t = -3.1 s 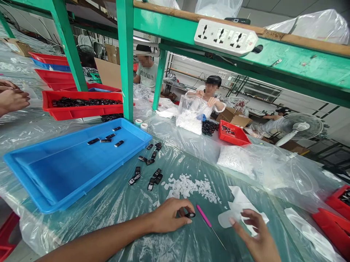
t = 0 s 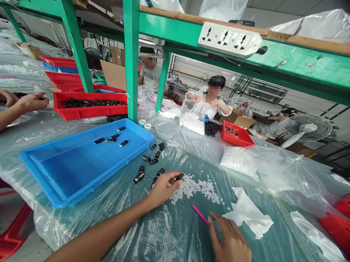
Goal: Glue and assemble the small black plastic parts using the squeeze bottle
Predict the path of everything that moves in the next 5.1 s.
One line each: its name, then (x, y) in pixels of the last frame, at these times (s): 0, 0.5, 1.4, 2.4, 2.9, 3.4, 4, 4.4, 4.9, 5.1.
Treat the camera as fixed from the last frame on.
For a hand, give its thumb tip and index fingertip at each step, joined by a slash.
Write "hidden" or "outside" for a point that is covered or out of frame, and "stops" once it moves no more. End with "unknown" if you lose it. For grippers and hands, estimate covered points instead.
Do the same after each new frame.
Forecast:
small black plastic part: (177, 178) (176, 177) (184, 198) (191, 215) (193, 215) (186, 197) stops
small white plastic insert: hidden hidden hidden hidden (193, 212) (191, 196) stops
left hand: (182, 181)/(184, 174) (180, 180)/(183, 175) (190, 204)/(191, 202) (194, 220)/(189, 224) (196, 215)/(199, 224) (190, 205)/(191, 201) stops
right hand: (211, 221)/(210, 214) (184, 218)/(178, 211) unknown

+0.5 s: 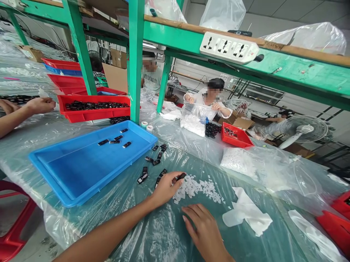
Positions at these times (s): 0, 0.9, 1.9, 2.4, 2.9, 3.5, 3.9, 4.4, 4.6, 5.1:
small black plastic part: (179, 178) (187, 197) (194, 213) (197, 213) (189, 196) stops
small white plastic insert: hidden hidden hidden (196, 210) (193, 195) (193, 196) stops
left hand: (183, 180)/(185, 175) (193, 203)/(194, 201) (198, 217)/(193, 222) (199, 213)/(202, 221) (194, 204)/(194, 201) stops

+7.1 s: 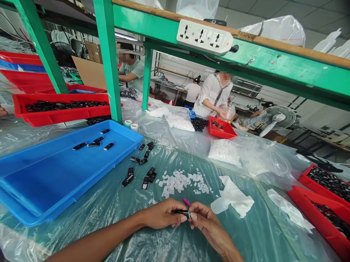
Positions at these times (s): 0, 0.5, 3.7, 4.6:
small black plastic part: (182, 213) (183, 214) (113, 153) (113, 153)
left hand: (187, 218)/(193, 225) (186, 220)/(189, 227) outside outside

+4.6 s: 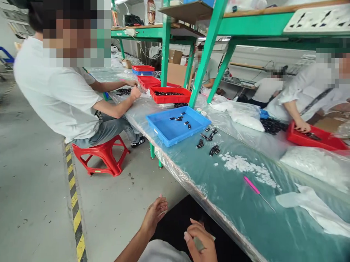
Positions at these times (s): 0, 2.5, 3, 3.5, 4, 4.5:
translucent squeeze bottle: (289, 199) (307, 199) (300, 200) stops
right hand: (188, 233)/(189, 242) (303, 202)/(321, 196) (336, 204)/(347, 198) (259, 187)/(255, 180) (262, 188)/(256, 182) (266, 189)/(260, 184)

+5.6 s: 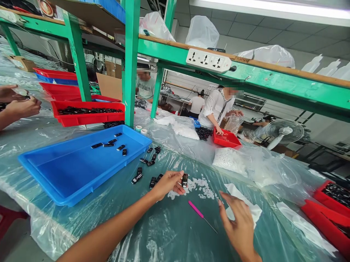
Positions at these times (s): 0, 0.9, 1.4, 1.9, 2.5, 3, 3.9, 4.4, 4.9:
small black plastic part: (185, 180) (157, 158) stops
small black plastic part: hidden hidden (161, 176) (180, 181) (202, 209) (202, 208) (196, 209) stops
left hand: (186, 173)/(186, 183) (163, 161)/(161, 161) (162, 177)/(159, 174) (181, 182)/(182, 181) (199, 210)/(201, 206) (202, 216)/(206, 205) (202, 215)/(205, 211) (203, 220)/(205, 216) (205, 221)/(203, 215)
right hand: (220, 206)/(220, 196) (240, 208)/(242, 201) (238, 210)/(237, 203) (226, 217)/(225, 209) (208, 220)/(207, 207) (208, 219)/(207, 207) (250, 209)/(259, 197) (231, 210)/(233, 207) (241, 211)/(232, 214)

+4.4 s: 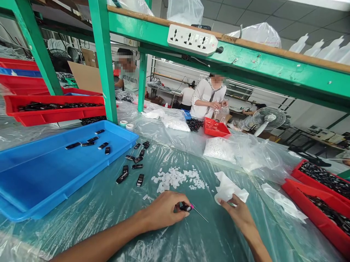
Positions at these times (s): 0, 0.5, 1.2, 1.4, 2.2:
translucent squeeze bottle: (223, 196) (220, 197) (210, 211) stops
right hand: (220, 198)/(222, 195) (229, 200)/(220, 203) (213, 209)/(207, 206) stops

